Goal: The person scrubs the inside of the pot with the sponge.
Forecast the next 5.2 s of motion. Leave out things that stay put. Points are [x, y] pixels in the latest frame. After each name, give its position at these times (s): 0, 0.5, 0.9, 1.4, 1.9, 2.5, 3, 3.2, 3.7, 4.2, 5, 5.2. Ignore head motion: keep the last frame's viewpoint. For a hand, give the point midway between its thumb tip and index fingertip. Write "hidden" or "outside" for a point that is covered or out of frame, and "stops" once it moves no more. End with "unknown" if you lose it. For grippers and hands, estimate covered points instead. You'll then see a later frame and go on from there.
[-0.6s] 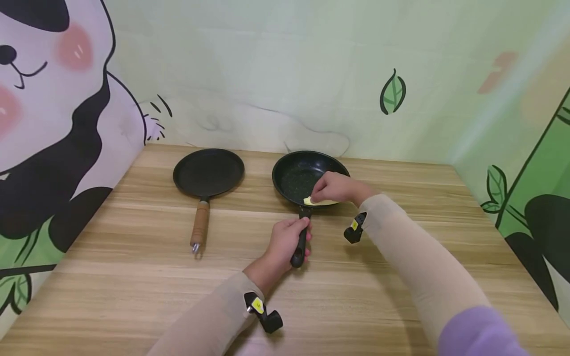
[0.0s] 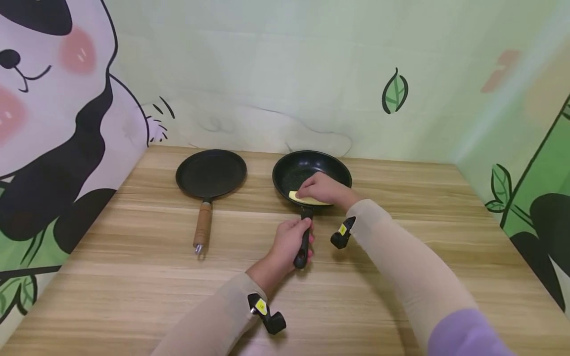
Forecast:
yellow sponge: [305, 199] [331, 200] [338, 194] [337, 187] [332, 179] [322, 169] [337, 193] [339, 198] [319, 203] [297, 196] [292, 174] [302, 167]
left hand: [307, 220] [305, 219] [304, 219] [301, 220] [301, 220] [296, 220] [295, 219] [295, 218] [294, 218] [293, 219] stops
right hand: [294, 196] [322, 195] [335, 189] [332, 183] [327, 176] [317, 172] [330, 185] [327, 193] [307, 199] [283, 188] [291, 166] [299, 164]

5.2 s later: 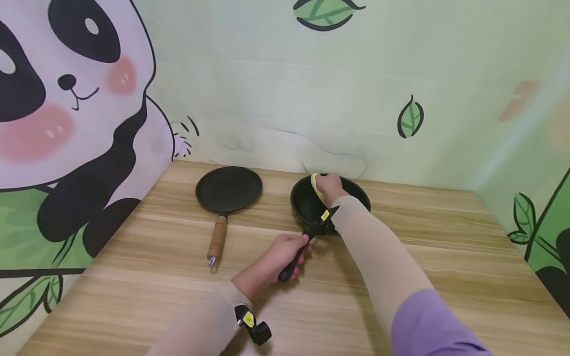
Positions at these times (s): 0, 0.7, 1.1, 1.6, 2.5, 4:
yellow sponge: [316, 185] [303, 201] [336, 220] [352, 216] [349, 203] [320, 184]
left hand: [304, 238] [302, 235] [300, 235] [296, 235] [295, 240] [290, 239]
right hand: [313, 181] [294, 192] [318, 217] [340, 211] [342, 199] [317, 188]

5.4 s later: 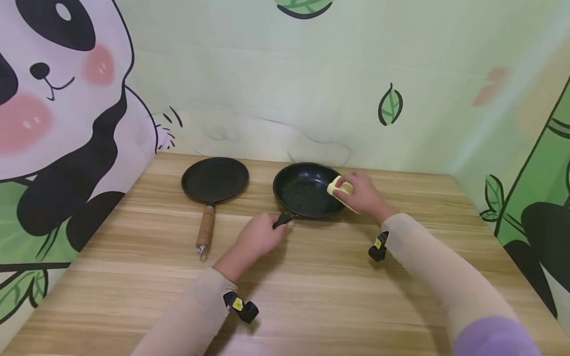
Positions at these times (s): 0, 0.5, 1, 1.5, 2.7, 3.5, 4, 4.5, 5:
yellow sponge: [340, 191] [312, 203] [275, 194] [274, 171] [324, 181] [297, 194] [306, 207] [332, 208] [334, 203]
right hand: [329, 189] [304, 205] [271, 195] [273, 172] [313, 174] [285, 186] [286, 203] [315, 209] [321, 197]

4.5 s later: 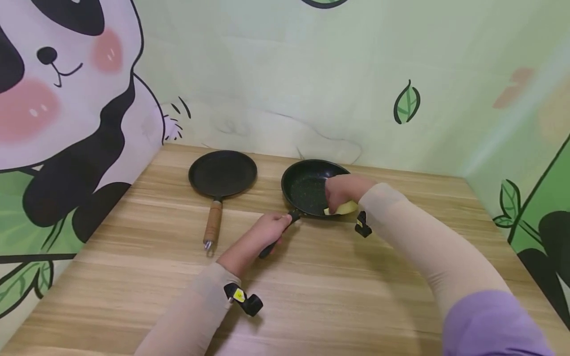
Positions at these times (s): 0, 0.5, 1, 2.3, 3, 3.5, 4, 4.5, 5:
yellow sponge: [342, 208] [343, 202] [337, 197] [298, 195] [295, 192] [312, 182] [313, 188] [321, 192] [308, 197]
right hand: [324, 208] [330, 195] [328, 189] [289, 192] [294, 194] [308, 186] [309, 193] [315, 193] [304, 200]

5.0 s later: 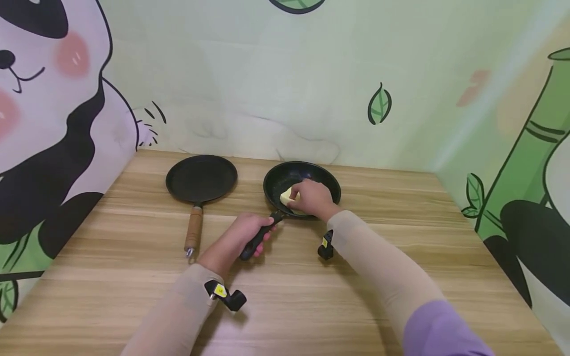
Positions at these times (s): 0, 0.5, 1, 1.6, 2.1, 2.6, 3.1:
yellow sponge: [289, 198] [291, 203] [305, 199] [288, 185] [303, 191] [304, 177] [349, 166]
left hand: [272, 221] [271, 221] [270, 221] [268, 222] [269, 221] [280, 220] [294, 216]
right hand: [286, 201] [285, 205] [303, 201] [285, 185] [296, 192] [298, 179] [340, 161]

